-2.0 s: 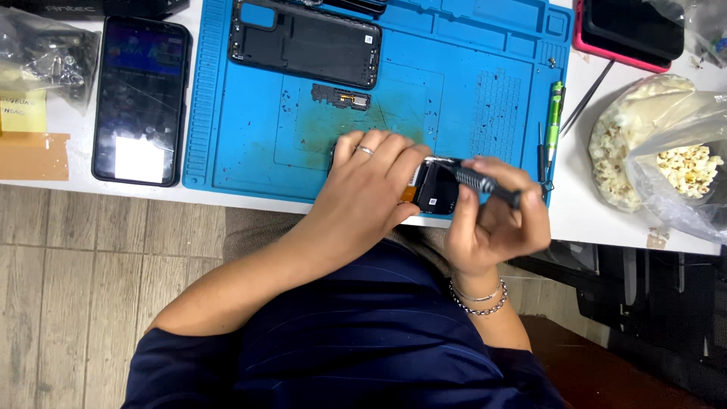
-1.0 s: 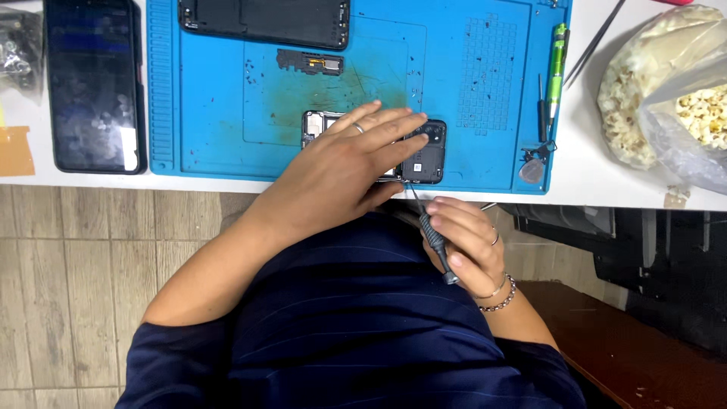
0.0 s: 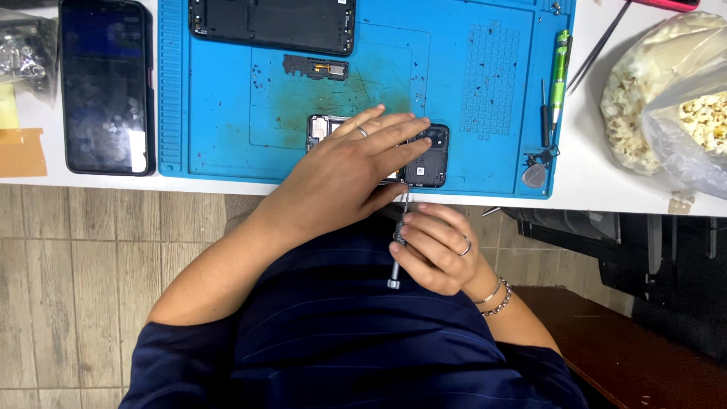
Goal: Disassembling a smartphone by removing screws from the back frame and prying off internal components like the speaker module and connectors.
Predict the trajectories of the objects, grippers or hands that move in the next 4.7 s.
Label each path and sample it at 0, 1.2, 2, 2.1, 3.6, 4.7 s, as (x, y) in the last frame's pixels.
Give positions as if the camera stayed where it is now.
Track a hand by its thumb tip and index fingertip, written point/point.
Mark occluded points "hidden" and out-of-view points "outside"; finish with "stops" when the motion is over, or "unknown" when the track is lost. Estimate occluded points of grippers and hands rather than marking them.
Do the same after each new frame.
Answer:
gray precision screwdriver: (400, 239) (440, 218) (478, 158) (477, 143) (474, 156) (480, 152)
black motherboard cover plate: (427, 157) (442, 122) (431, 64) (430, 61) (455, 2) (469, 43)
left hand: (405, 183)/(427, 144) (427, 127)/(430, 122) (412, 40)/(417, 49) (409, 38)/(414, 50) outside (328, 111)/(331, 100)
right hand: (399, 240)/(397, 246) (428, 222)/(430, 231) (463, 156)/(484, 148) (461, 143)/(481, 135) (463, 155)/(480, 150) (466, 150)/(490, 149)

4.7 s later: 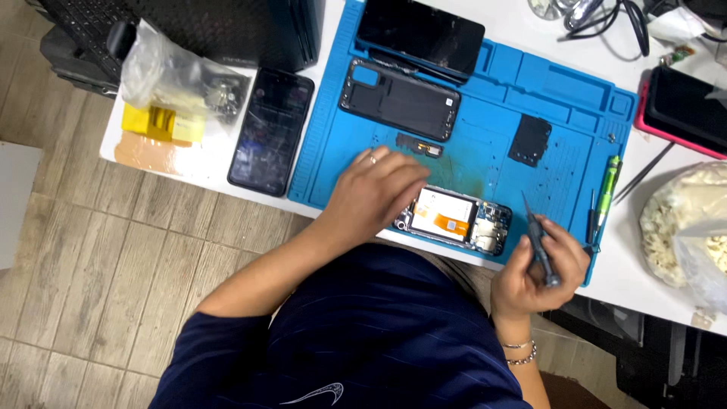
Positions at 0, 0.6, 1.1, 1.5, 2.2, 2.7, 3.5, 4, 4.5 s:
gray precision screwdriver: (537, 241) (516, 226) (547, 231) (603, 247) (590, 255) (585, 253) (587, 259) (597, 246) (593, 244)
left hand: (423, 185)/(427, 177) (398, 185)/(407, 175) (404, 186)/(416, 181) (435, 201)/(436, 180) (424, 218)/(411, 186) (409, 232)/(367, 162) (415, 189)/(365, 125) (421, 182)/(381, 122) (393, 224)/(364, 158)
right hand: (526, 236)/(546, 241) (502, 229)/(526, 234) (534, 233)/(560, 236) (594, 254)/(620, 248) (576, 257)/(600, 253) (575, 249)/(597, 252) (577, 255)/(595, 259) (588, 241)/(607, 244) (584, 241)/(605, 245)

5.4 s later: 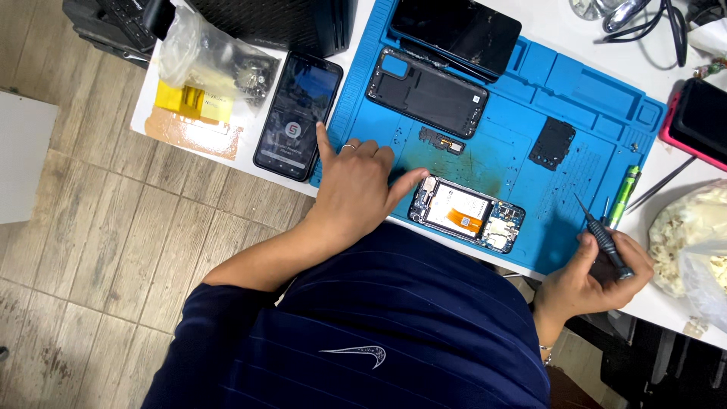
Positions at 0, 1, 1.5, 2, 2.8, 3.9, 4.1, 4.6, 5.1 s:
left hand: (425, 174)/(378, 179) (406, 192)/(363, 187) (423, 169)/(378, 176) (431, 152)/(388, 162) (428, 186)/(383, 178) (427, 180)/(382, 184) (429, 177)/(383, 181) (433, 166)/(388, 172) (438, 168)/(397, 164)

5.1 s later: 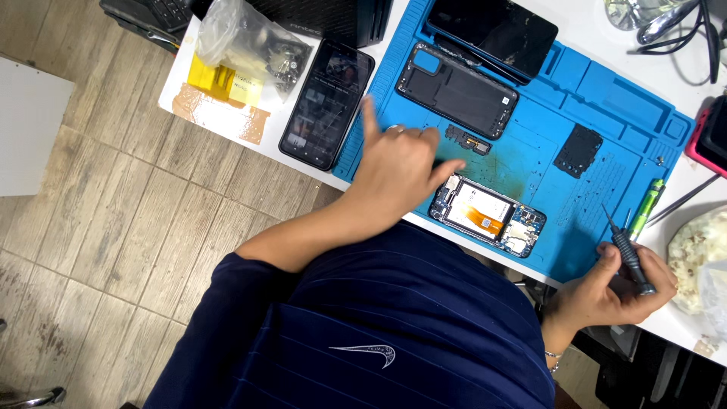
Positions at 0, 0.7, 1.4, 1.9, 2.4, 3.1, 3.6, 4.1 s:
left hand: (468, 166)/(424, 159) (447, 177)/(402, 168) (451, 171)/(405, 169) (452, 167)/(408, 164) (448, 156)/(406, 166) (446, 185)/(403, 176) (449, 177)/(404, 177) (449, 177)/(404, 172)

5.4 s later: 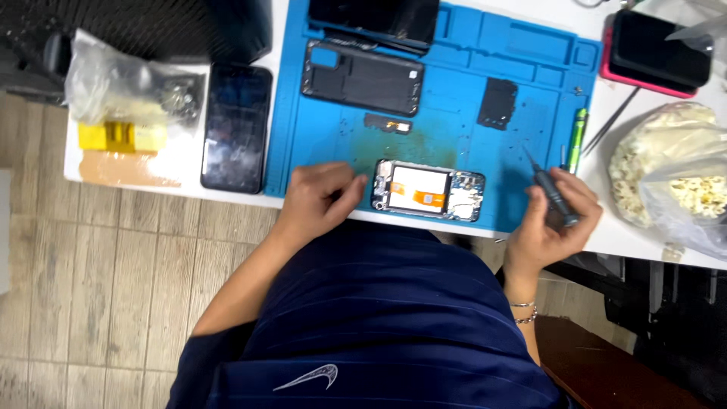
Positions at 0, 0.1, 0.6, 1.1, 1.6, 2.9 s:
gray precision screwdriver: (551, 191) (549, 189) (535, 185) (543, 186) (557, 189) (563, 197)
left hand: (362, 176)/(334, 203) (369, 182)/(344, 211) (366, 177)/(345, 208) (372, 170)/(348, 203) (377, 170)/(372, 171) (392, 203)/(398, 161)
right hand: (541, 189)/(561, 187) (533, 179)/(555, 185) (519, 176)/(536, 179) (526, 181)/(579, 167) (552, 189)/(631, 188) (557, 194)/(639, 203)

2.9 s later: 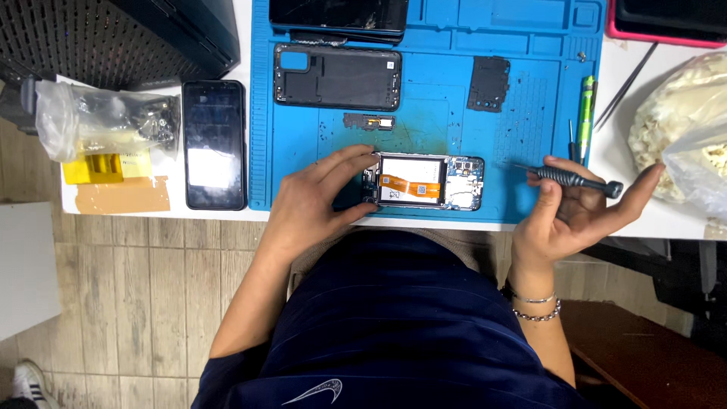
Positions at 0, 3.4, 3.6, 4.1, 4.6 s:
gray precision screwdriver: (565, 178) (540, 188) stops
right hand: (558, 175)/(654, 177) (539, 194)/(567, 203) stops

